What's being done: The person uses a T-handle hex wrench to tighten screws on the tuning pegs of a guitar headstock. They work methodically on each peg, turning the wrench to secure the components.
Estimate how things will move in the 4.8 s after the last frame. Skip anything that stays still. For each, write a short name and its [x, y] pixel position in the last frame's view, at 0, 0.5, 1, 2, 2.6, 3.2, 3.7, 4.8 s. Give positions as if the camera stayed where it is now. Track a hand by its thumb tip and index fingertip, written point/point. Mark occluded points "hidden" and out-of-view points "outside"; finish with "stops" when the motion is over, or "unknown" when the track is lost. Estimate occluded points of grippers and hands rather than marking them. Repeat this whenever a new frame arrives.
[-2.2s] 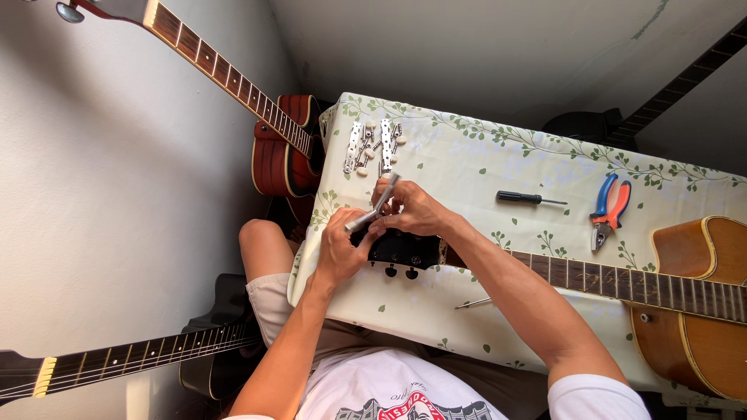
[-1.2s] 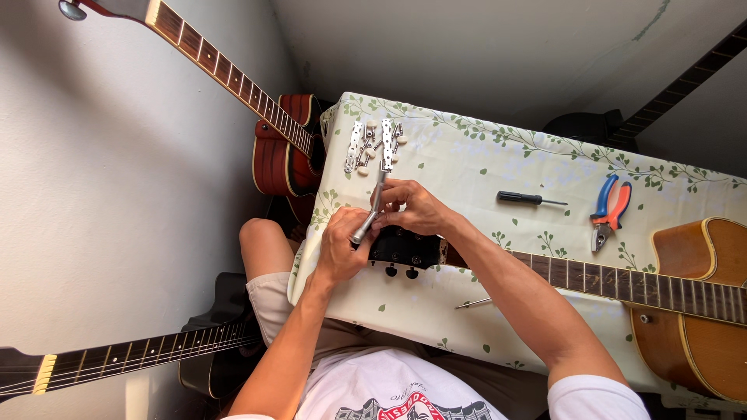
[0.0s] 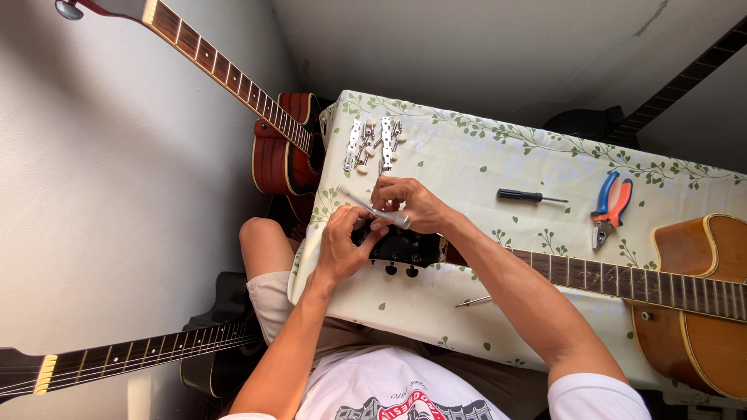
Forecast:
silver Y-shaped socket wrench: [373, 211] [373, 210] [371, 211] [372, 210] [369, 210] [368, 209] [371, 210] [385, 172]
left hand: [383, 231]/[372, 223] [383, 231]/[376, 222] [379, 227]/[377, 226] [374, 229]/[376, 226] [377, 226]/[374, 224] [378, 227]/[377, 226] [379, 227]/[376, 226] [351, 212]/[362, 203]
right hand: [370, 226]/[377, 217] [371, 223]/[378, 216] [370, 226]/[375, 220] [371, 224]/[377, 216] [367, 226]/[374, 218] [370, 223]/[376, 218] [371, 223]/[378, 214] [393, 170]/[393, 168]

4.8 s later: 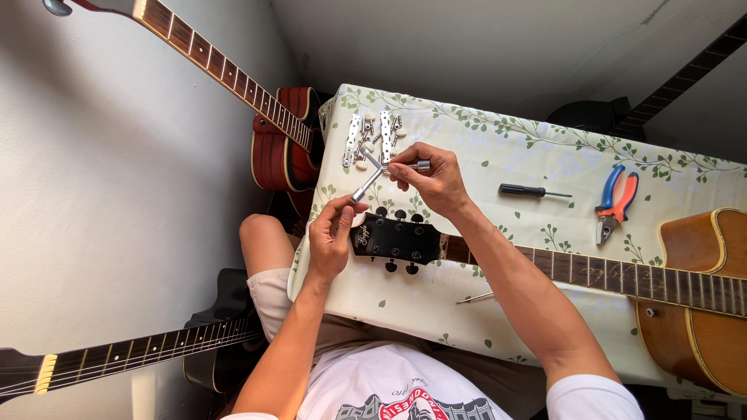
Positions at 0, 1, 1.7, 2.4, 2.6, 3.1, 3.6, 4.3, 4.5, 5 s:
silver Y-shaped socket wrench: [383, 168] [372, 203] [377, 211] stops
left hand: [348, 209]/[359, 200] [374, 219]/[376, 211] [381, 221]/[379, 218] [380, 224]/[373, 219] [382, 227]/[374, 221] [380, 226]/[379, 221] [380, 225]/[373, 221] stops
right hand: [391, 166]/[392, 163] [378, 203]/[377, 196] [383, 212]/[378, 202] [373, 225]/[373, 218] [372, 229]/[374, 217] [374, 225]/[372, 222] [370, 229]/[376, 216] [369, 228]/[377, 217] [368, 233]/[377, 220] [371, 227]/[376, 216]

